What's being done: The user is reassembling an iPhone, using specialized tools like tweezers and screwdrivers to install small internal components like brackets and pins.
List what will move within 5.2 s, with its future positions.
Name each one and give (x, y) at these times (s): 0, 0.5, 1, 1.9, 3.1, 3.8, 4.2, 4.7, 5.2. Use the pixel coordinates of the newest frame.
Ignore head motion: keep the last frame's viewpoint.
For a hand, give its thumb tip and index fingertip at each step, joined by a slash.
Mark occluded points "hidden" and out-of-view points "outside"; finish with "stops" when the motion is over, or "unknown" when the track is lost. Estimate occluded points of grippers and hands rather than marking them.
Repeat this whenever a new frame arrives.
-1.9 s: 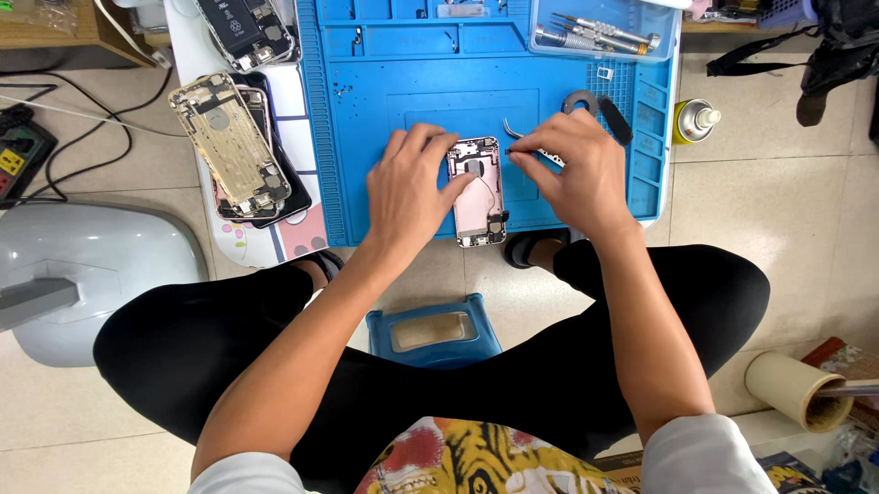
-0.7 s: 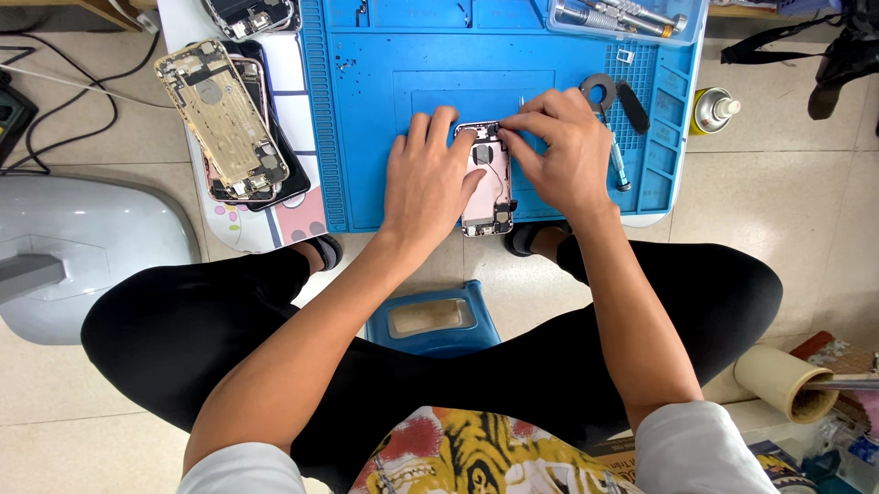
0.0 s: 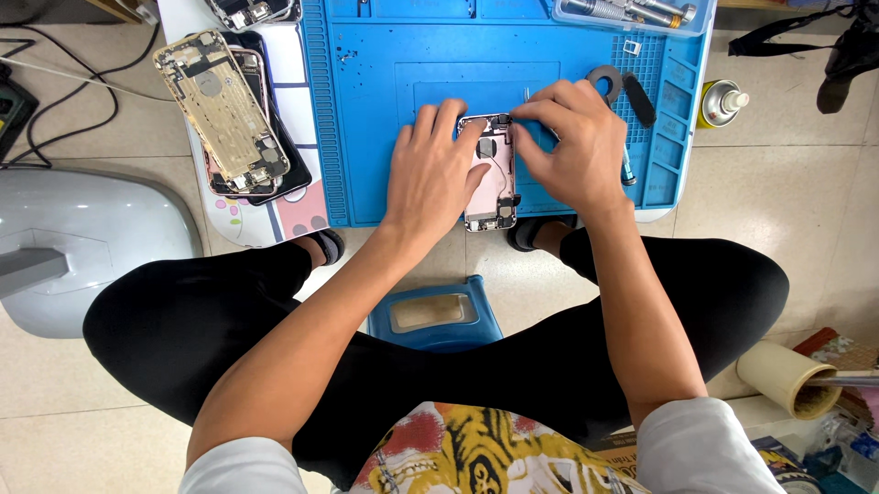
left hand: (486, 166)/(478, 123) (492, 160)/(498, 116) (492, 162)/(499, 114) (497, 138)/(493, 121) (498, 120)/(500, 116) (505, 117)/(509, 107) (503, 113)/(504, 108) stops

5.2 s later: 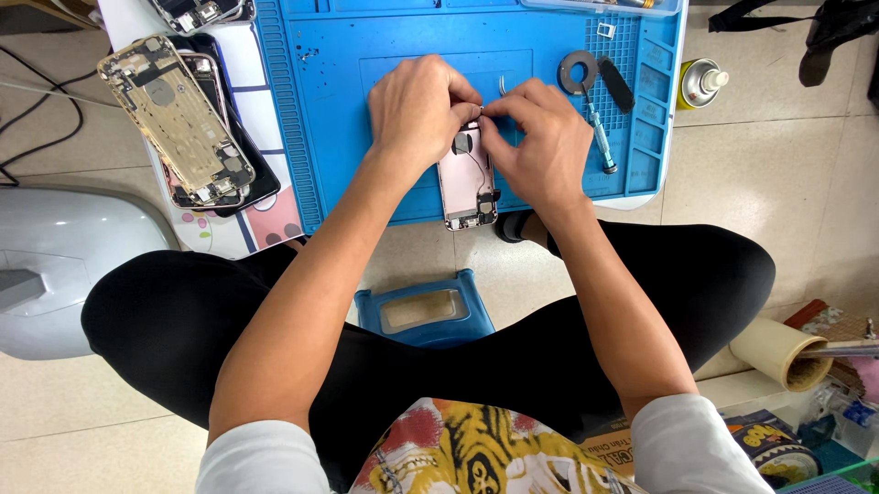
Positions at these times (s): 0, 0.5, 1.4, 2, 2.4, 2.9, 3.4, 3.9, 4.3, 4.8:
right hand: (486, 112)/(487, 114) (501, 102)/(501, 94) (502, 107)/(492, 114) (497, 110)/(494, 115) (496, 107)/(492, 115) (496, 107)/(492, 114) (497, 105)/(493, 112) (496, 104)/(492, 111) (497, 103)/(492, 109) (502, 100)/(499, 114)

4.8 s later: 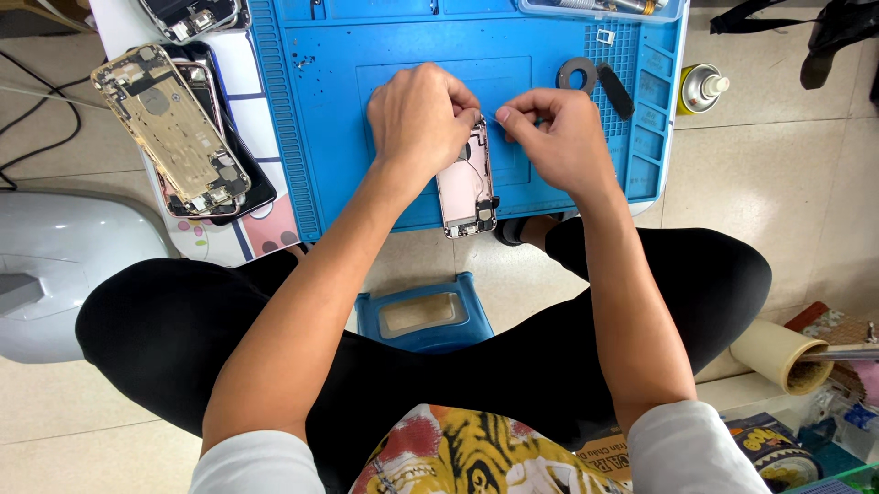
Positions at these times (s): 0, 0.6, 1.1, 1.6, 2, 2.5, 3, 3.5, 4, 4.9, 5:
blue precision screwdriver: hidden hidden (603, 138) (645, 132) (584, 57) (553, 44) (576, 34) (542, 92) (553, 87) (575, 91) (574, 92)
left hand: (473, 111)/(477, 113) (477, 109)/(485, 101) (472, 109)/(485, 94) (430, 98)/(435, 83) (412, 94)/(416, 78) (406, 107)/(405, 86) (440, 99)/(443, 87) (487, 122)/(486, 96) (486, 118)/(492, 105) stops
right hand: (500, 109)/(497, 123) (511, 104)/(512, 92) (590, 139)/(596, 134) (627, 126)/(633, 124) (559, 54)/(565, 31) (533, 44)/(537, 40) (574, 22)/(565, 36) (565, 76)/(543, 86) (569, 77)/(549, 86) (578, 78)/(570, 78) (580, 80)/(571, 80)

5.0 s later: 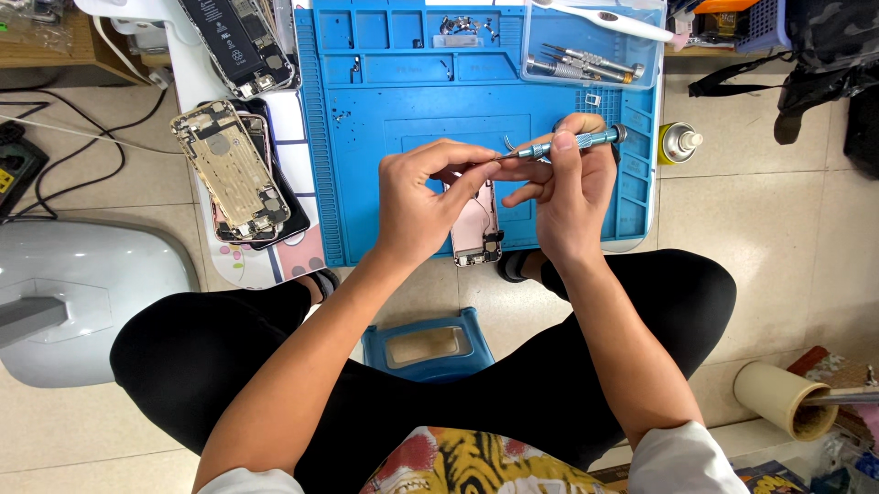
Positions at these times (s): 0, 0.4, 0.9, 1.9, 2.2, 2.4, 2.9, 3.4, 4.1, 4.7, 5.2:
blue precision screwdriver: (564, 144) (567, 145) (557, 150) (520, 150) (522, 150) (521, 151) (519, 152) (518, 158) (512, 154) (504, 156) (512, 154)
left hand: (495, 164)/(499, 153) (499, 169)/(496, 138) (478, 209)/(480, 171) (477, 201)/(477, 164) (476, 198)/(478, 166) (478, 204)/(479, 164) (479, 208)/(475, 164) (477, 204)/(478, 163) (466, 190)/(475, 163) stops
right hand: (570, 135)/(563, 135) (570, 135)/(563, 137) (541, 141)/(544, 146) (503, 153)/(512, 148) (504, 153)/(512, 148) (501, 153)/(510, 148) (499, 155)/(509, 151) (494, 155)/(505, 162) (491, 147)/(498, 144) (494, 129)/(500, 134) (488, 155)/(512, 155)

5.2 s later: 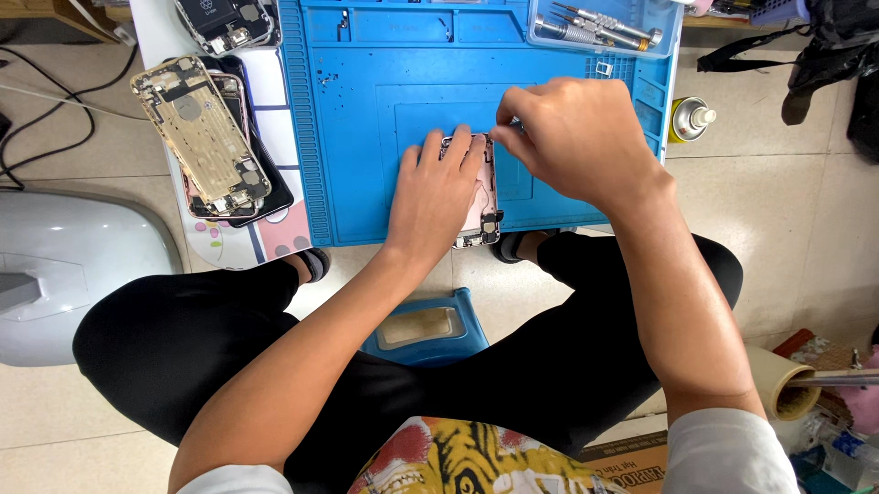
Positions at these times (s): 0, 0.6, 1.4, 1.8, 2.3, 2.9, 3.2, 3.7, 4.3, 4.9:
blue precision screwdriver: (519, 125) (522, 126) (518, 131) (521, 131) (519, 129) (523, 130) (557, 116) (541, 87) (523, 82) (502, 70)
left hand: (470, 170)/(479, 134) (475, 176)/(479, 133) (475, 178)/(479, 134) (478, 181)/(481, 133) (478, 186)/(479, 145) (478, 185)/(479, 142) (478, 187)/(478, 142) (482, 189)/(479, 138) (480, 192)/(478, 141) (484, 196)/(475, 142)
right hand: (492, 126)/(519, 127) (505, 131)/(525, 120) (509, 136)/(519, 127) (502, 134)/(539, 142) (518, 131)/(521, 121) (513, 132)/(514, 122) (542, 118)/(539, 109) (544, 69)/(532, 82) (506, 75)/(499, 84) (491, 56)/(485, 69)

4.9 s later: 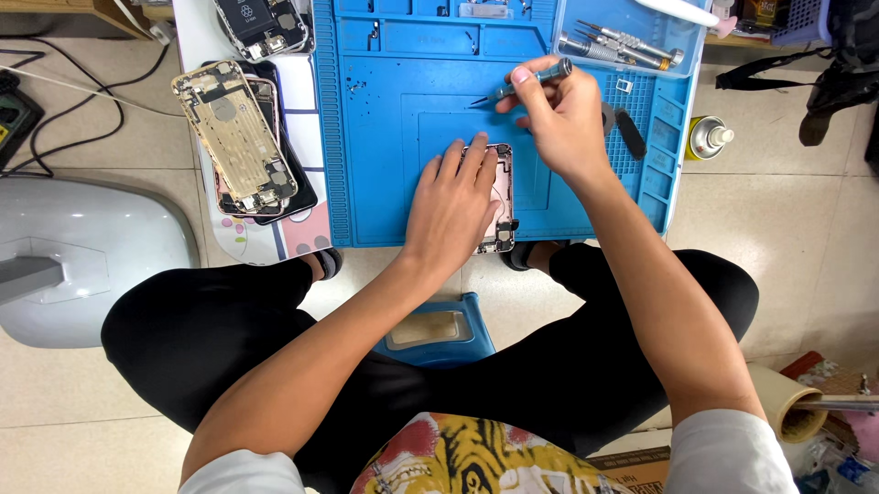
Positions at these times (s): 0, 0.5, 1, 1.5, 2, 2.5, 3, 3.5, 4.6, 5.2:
blue precision screwdriver: (525, 84) (519, 85) (579, 56) (585, 64) (605, 67) (614, 102) (606, 107) stops
left hand: (499, 204)/(493, 151) (497, 186)/(487, 143) (480, 114)/(473, 90) (506, 95)/(509, 86) (510, 105)/(511, 104) (523, 127)/(522, 128) stops
right hand: (515, 70)/(508, 82) (506, 75)/(500, 89) (592, 31)/(558, 51) (597, 43)/(567, 59) (624, 43)/(587, 61) (623, 82)/(587, 97) (612, 85)/(582, 102) (606, 84)/(578, 100) (611, 81)/(582, 100) (615, 75)/(583, 98)

